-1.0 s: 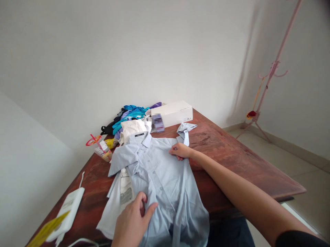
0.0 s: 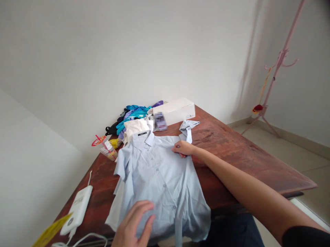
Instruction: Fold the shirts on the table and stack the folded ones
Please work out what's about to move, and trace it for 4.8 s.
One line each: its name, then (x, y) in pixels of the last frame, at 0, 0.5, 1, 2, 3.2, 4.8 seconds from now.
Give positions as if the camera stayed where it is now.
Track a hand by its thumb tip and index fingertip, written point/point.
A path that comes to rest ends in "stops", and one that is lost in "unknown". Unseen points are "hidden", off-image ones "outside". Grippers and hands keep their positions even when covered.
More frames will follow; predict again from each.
light blue button-up shirt: (161, 184) (160, 180) (164, 182) (167, 187) (168, 183) (171, 187)
left hand: (156, 215)/(161, 205) (186, 197)/(191, 181) (233, 225)/(227, 194) (171, 157)/(175, 159) (162, 152)/(165, 154) unknown
right hand: (172, 151)/(177, 154) (172, 151)/(177, 154) (172, 151)/(177, 154) (172, 150)/(177, 154) (186, 136)/(186, 132) (181, 146)/(181, 148)

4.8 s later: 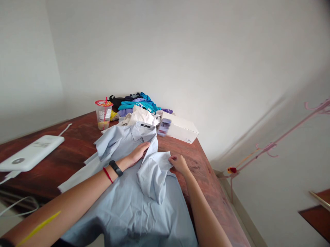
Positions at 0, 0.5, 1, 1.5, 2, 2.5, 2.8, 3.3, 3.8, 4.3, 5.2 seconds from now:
light blue button-up shirt: (138, 189) (138, 189) (138, 189) (138, 188) (136, 188) (134, 188) (133, 188) (132, 188) (132, 187) (128, 176) (126, 175)
right hand: (170, 159)/(169, 161) (171, 157)/(171, 159) (172, 155)/(162, 160) (162, 168)/(170, 173) (158, 175)/(155, 175) (157, 181)/(147, 179) (162, 194)/(154, 193) (171, 208)/(152, 210) (153, 159)/(155, 159) (152, 159)/(153, 156) (151, 163)/(154, 165)

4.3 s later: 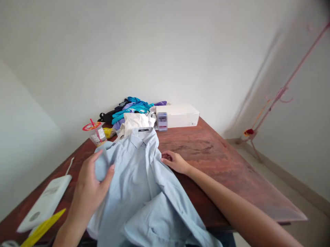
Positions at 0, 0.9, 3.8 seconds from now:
light blue button-up shirt: (142, 189) (140, 187) (174, 197)
left hand: (115, 168)/(103, 152) (111, 171)/(110, 170) (178, 171)/(175, 147)
right hand: (160, 160)/(161, 157) (161, 164)/(165, 165) (170, 145)/(164, 151)

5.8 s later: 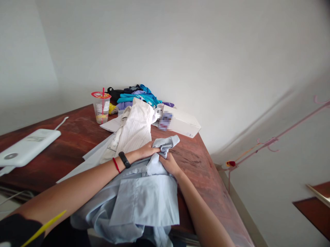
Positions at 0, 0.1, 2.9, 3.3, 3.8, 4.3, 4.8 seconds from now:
light blue button-up shirt: (142, 192) (142, 192) (141, 177) (142, 177) (138, 178) stops
left hand: (163, 151)/(165, 147) (162, 151)/(165, 147) (153, 120)/(151, 110) (152, 139)/(148, 140) (148, 135)/(146, 141) (144, 137)/(150, 137) (145, 137)/(148, 141)
right hand: (157, 155)/(156, 158) (157, 155)/(156, 158) (147, 161)/(145, 155) (149, 157)/(151, 144) (145, 166)/(141, 162) stops

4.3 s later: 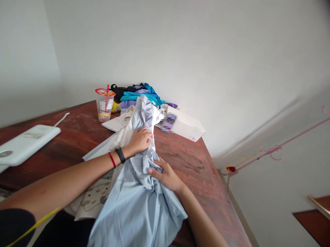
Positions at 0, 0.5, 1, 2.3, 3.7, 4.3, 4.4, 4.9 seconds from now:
right hand: (148, 171)/(146, 168) (149, 169)/(146, 167) (149, 169)/(147, 168) (150, 169)/(146, 166) (170, 152)/(164, 148) (166, 154)/(163, 164) (167, 156)/(163, 163) (167, 160)/(163, 163)

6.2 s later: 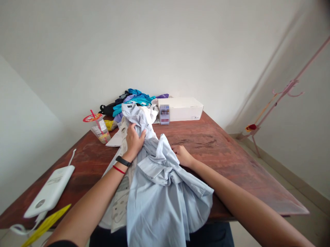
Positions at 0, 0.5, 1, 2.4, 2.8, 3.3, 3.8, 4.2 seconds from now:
left hand: (144, 131)/(137, 123) (146, 135)/(142, 127) (146, 135)/(143, 128) stops

